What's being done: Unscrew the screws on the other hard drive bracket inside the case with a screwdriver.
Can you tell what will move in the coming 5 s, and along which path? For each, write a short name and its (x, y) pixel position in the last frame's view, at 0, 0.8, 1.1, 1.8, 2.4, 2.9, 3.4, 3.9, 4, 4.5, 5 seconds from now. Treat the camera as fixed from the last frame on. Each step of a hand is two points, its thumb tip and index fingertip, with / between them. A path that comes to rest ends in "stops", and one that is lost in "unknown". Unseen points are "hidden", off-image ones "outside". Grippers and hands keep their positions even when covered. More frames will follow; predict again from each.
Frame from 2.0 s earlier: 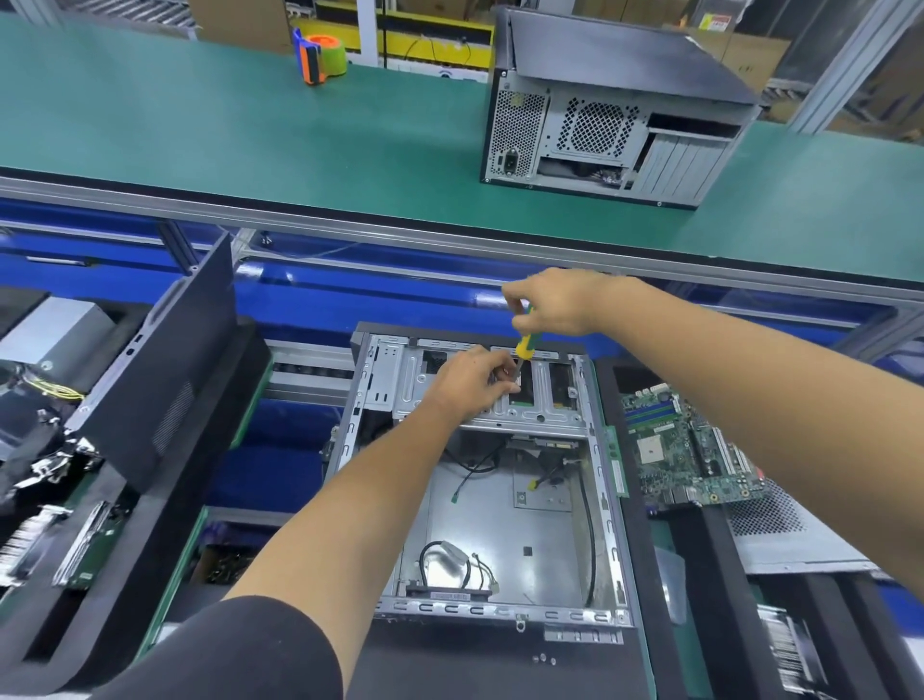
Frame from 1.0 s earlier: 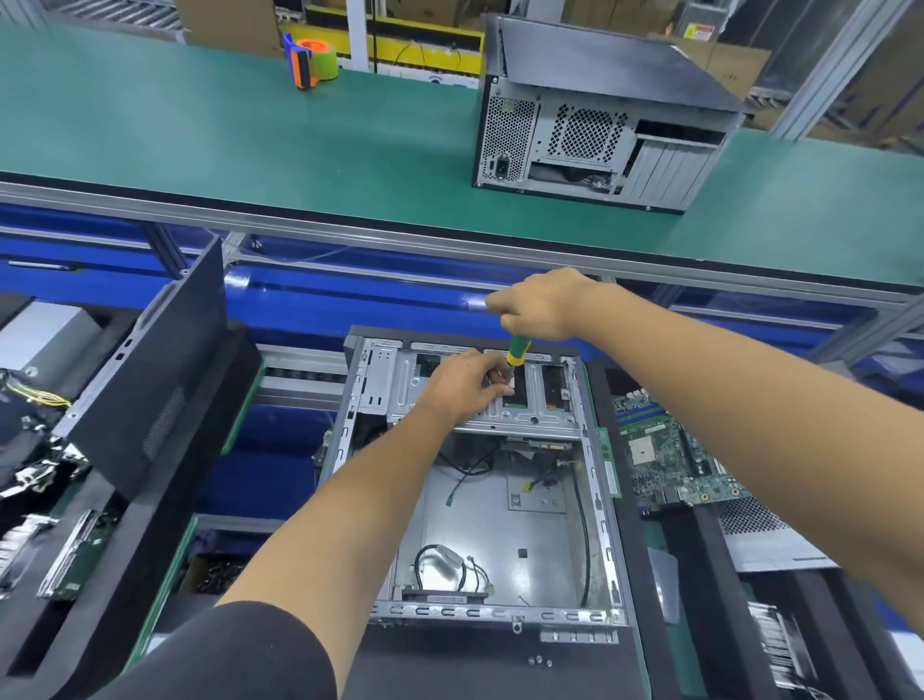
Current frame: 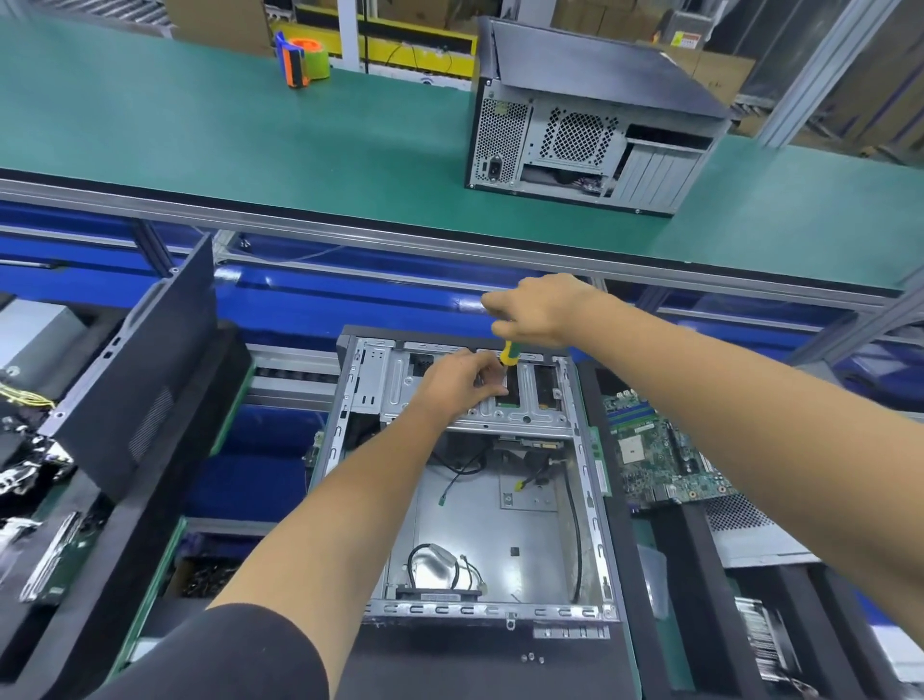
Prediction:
green and yellow screwdriver: (508, 354) (502, 354) (496, 357) (557, 349) (552, 381) (552, 381) (552, 381) (559, 380) (564, 382) (605, 440) (642, 512)
left hand: (506, 389)/(497, 376) (506, 390)/(496, 375) (506, 389)/(495, 375) (496, 381)/(493, 368) (497, 389)/(496, 386) (492, 382)/(492, 381) (494, 373)/(497, 372) (494, 394)/(499, 386) (503, 412)/(503, 405) (599, 540)/(589, 531) (538, 685)/(575, 684)
right hand: (496, 325)/(507, 316) (492, 319)/(486, 317) (482, 333)/(485, 327) (588, 337)/(590, 330) (580, 401)/(585, 397) (579, 403)/(586, 397) (578, 402)/(587, 396) (583, 404)/(591, 400) (588, 410)/(597, 404) (607, 487)/(620, 479) (621, 567)/(647, 548)

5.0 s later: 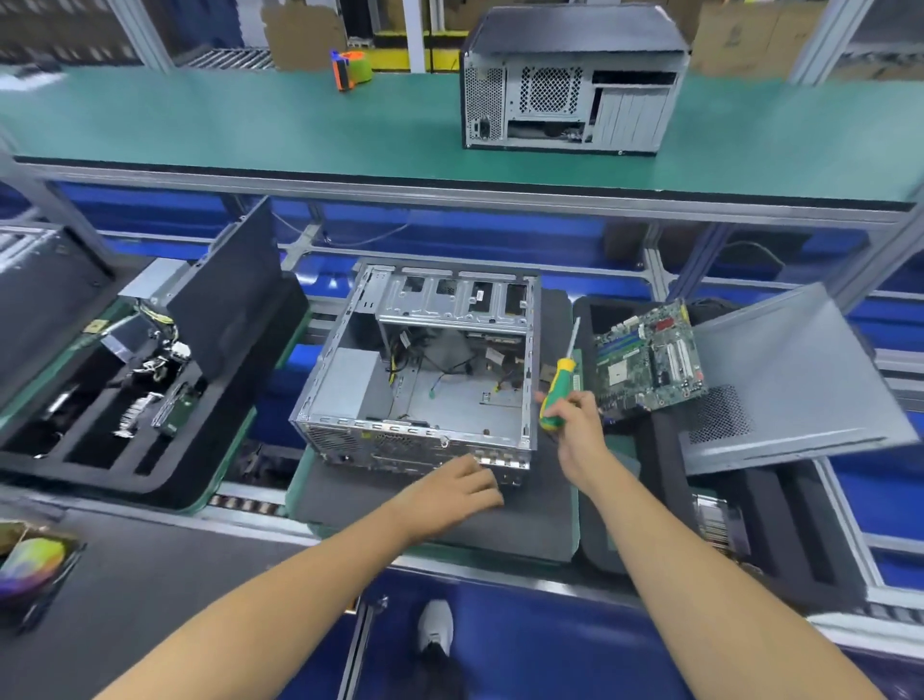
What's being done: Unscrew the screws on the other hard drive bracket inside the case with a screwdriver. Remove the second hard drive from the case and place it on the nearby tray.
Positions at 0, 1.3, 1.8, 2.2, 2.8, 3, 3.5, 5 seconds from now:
green and yellow screwdriver: (563, 375) (566, 340) (560, 338) (562, 340) (571, 349) (587, 358) (652, 379) (861, 472)
hard drive with green circuit board: hidden hidden (494, 342) (495, 359) (466, 375) (479, 348) (579, 356) (813, 508)
left hand: (466, 493)/(495, 496) (477, 340)/(468, 349) (482, 341)/(466, 344) (484, 372)/(479, 372) (457, 359)/(460, 368) (466, 327)/(469, 340) (575, 327)/(572, 338) (792, 497)/(793, 489)
right hand: (545, 419)/(566, 404) (548, 378)/(566, 366) (529, 362)/(552, 350) (529, 361)/(552, 351) (558, 386)/(573, 374) (573, 383)/(585, 384) (645, 403)/(633, 403) (863, 507)/(877, 495)

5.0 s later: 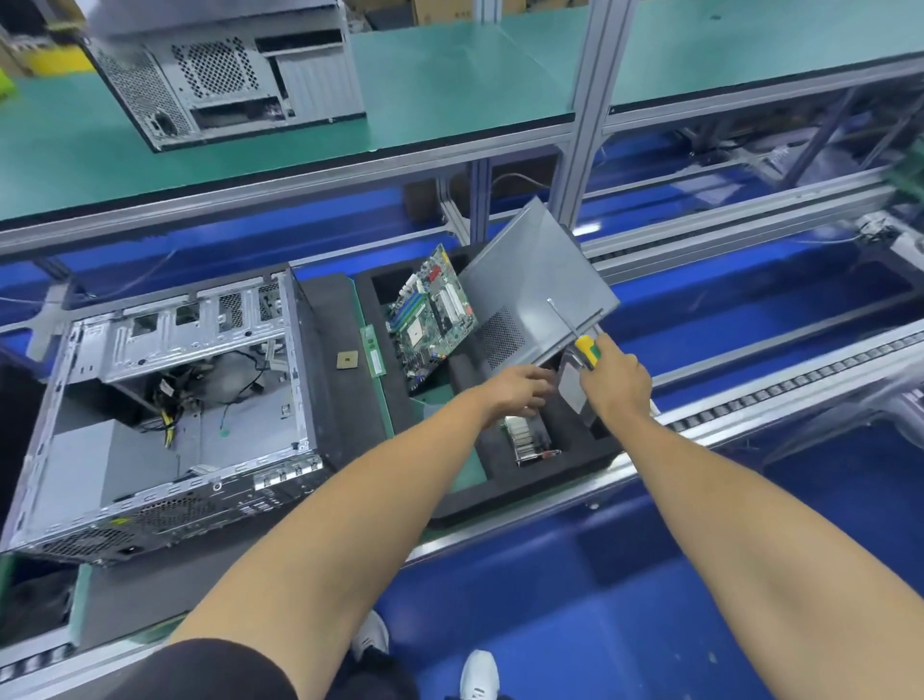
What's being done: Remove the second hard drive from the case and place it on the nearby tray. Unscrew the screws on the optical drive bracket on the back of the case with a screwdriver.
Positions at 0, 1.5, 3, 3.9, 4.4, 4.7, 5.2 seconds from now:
green and yellow screwdriver: (586, 346) (428, 339) (228, 368) (89, 499) (204, 532) stops
hard drive with green circuit board: (575, 387) (586, 405) stops
open silver computer case: (173, 414) (190, 403) (214, 388) stops
left hand: (542, 390)/(547, 381) (317, 379)/(293, 368) (151, 488)/(178, 449) (91, 477)/(94, 472) (208, 514)/(192, 481) (209, 512)/(188, 474) (212, 510)/(194, 470)
right hand: (596, 373)/(599, 360) (431, 357)/(441, 358) (246, 377)/(240, 365) (216, 461)/(176, 413) (223, 450)/(215, 445) (217, 453)/(207, 449) (214, 452)/(202, 450)

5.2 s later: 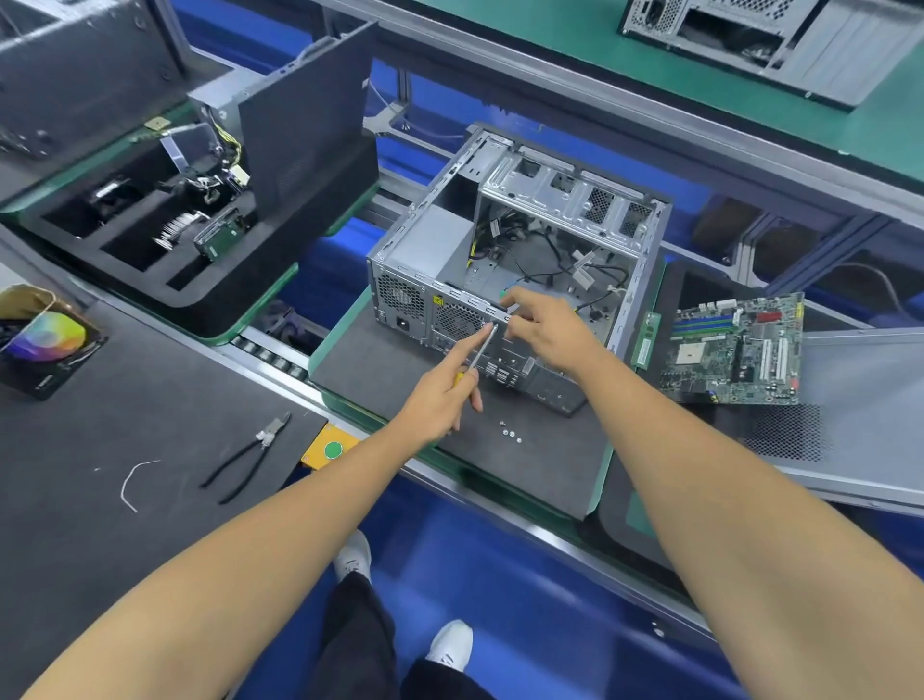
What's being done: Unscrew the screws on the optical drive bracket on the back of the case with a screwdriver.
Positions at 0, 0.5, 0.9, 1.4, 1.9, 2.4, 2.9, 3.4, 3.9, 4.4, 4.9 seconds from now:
left hand: (473, 366)/(488, 325) (472, 363)/(485, 323) (474, 364)/(486, 324) (487, 381)/(461, 365) (492, 368)/(464, 367) (481, 358)/(483, 373) (493, 366)/(472, 365) (489, 367)/(453, 382) (476, 348)/(470, 388) (484, 368)/(452, 379) (492, 369)/(455, 380)
right hand: (512, 323)/(498, 313) (511, 322)/(498, 313) (511, 323)/(497, 314) (512, 323)/(501, 314) (510, 324)/(502, 314) (509, 321)/(499, 311) (510, 322)/(502, 313) (511, 325)/(506, 316) (513, 324)/(509, 315) (508, 313)/(504, 289) (452, 418)/(409, 439)

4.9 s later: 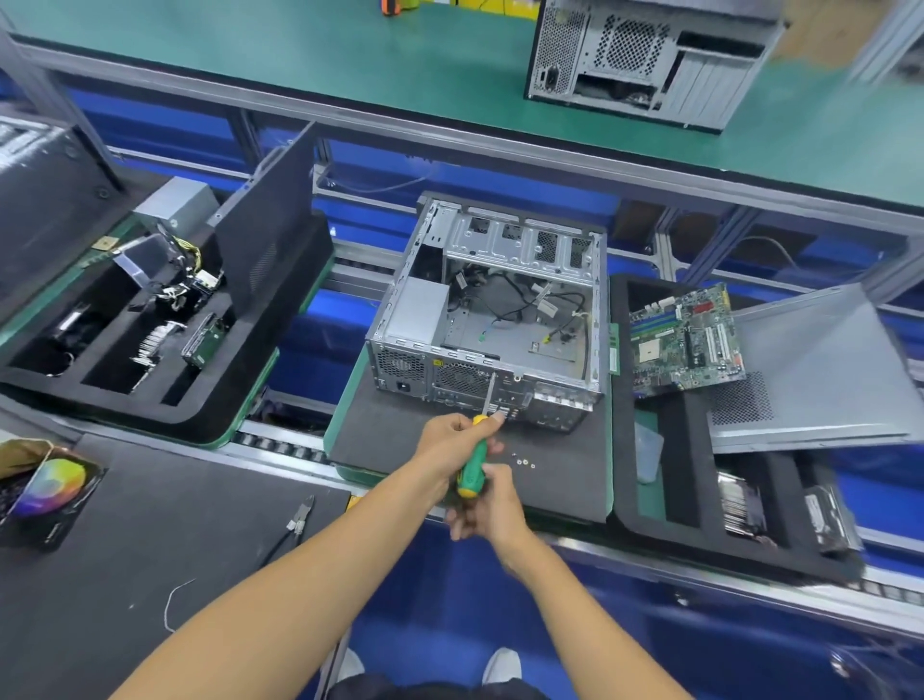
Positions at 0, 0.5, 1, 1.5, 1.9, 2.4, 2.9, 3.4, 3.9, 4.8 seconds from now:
left hand: (506, 416)/(476, 432) (506, 428)/(481, 431) (496, 429)/(495, 445) (499, 410)/(507, 425) (493, 392)/(498, 418) (492, 383)/(505, 401) (490, 371)/(512, 388) stops
right hand: (480, 466)/(448, 495) (474, 468)/(460, 481) (480, 476)/(465, 486) (481, 483)/(458, 485) (468, 480)/(445, 500) (466, 487)/(460, 490) (466, 478)/(459, 481) (468, 474)/(465, 483) (479, 473)/(465, 479) (465, 469)/(474, 472)

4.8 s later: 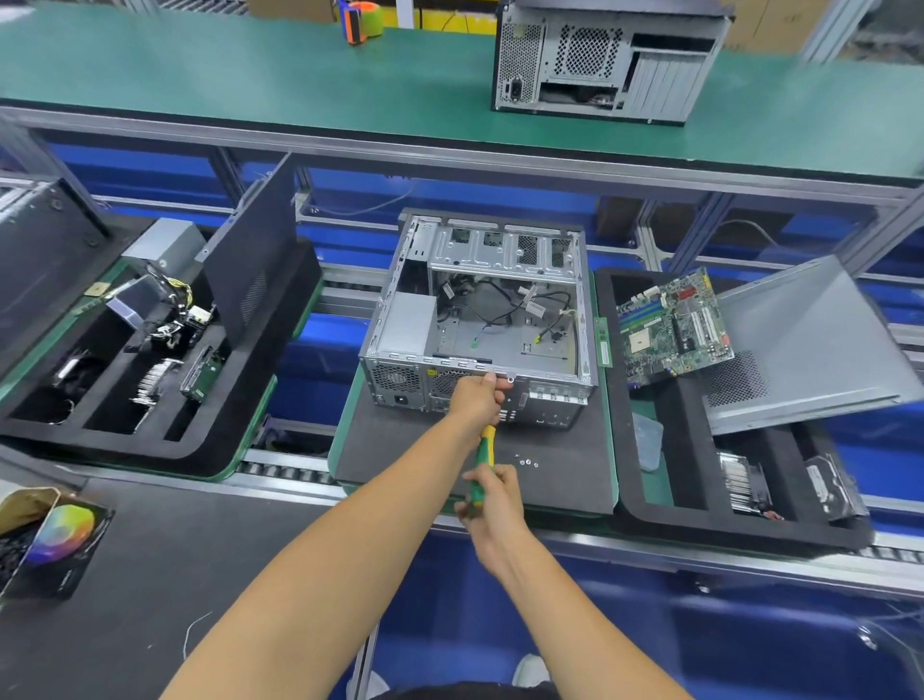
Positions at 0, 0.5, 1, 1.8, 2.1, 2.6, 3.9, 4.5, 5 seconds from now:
green and yellow screwdriver: (488, 440) (488, 440) (486, 440) (479, 439) (480, 441) (483, 442) (489, 442) (492, 446) (516, 462)
left hand: (488, 376)/(509, 391) (486, 374)/(508, 390) (486, 373)/(510, 389) (484, 374)/(508, 390) (482, 374)/(506, 390) (482, 373)/(507, 389) (484, 374)/(508, 389) (485, 375)/(508, 387) (480, 408)/(492, 422)
right hand: (467, 474)/(476, 476) (484, 461)/(466, 467) (479, 456)/(461, 460) (471, 453)/(454, 460) (464, 458)/(463, 456) (469, 460)/(466, 462) (489, 463)/(472, 472) (489, 472)/(485, 474) (510, 490)/(514, 489)

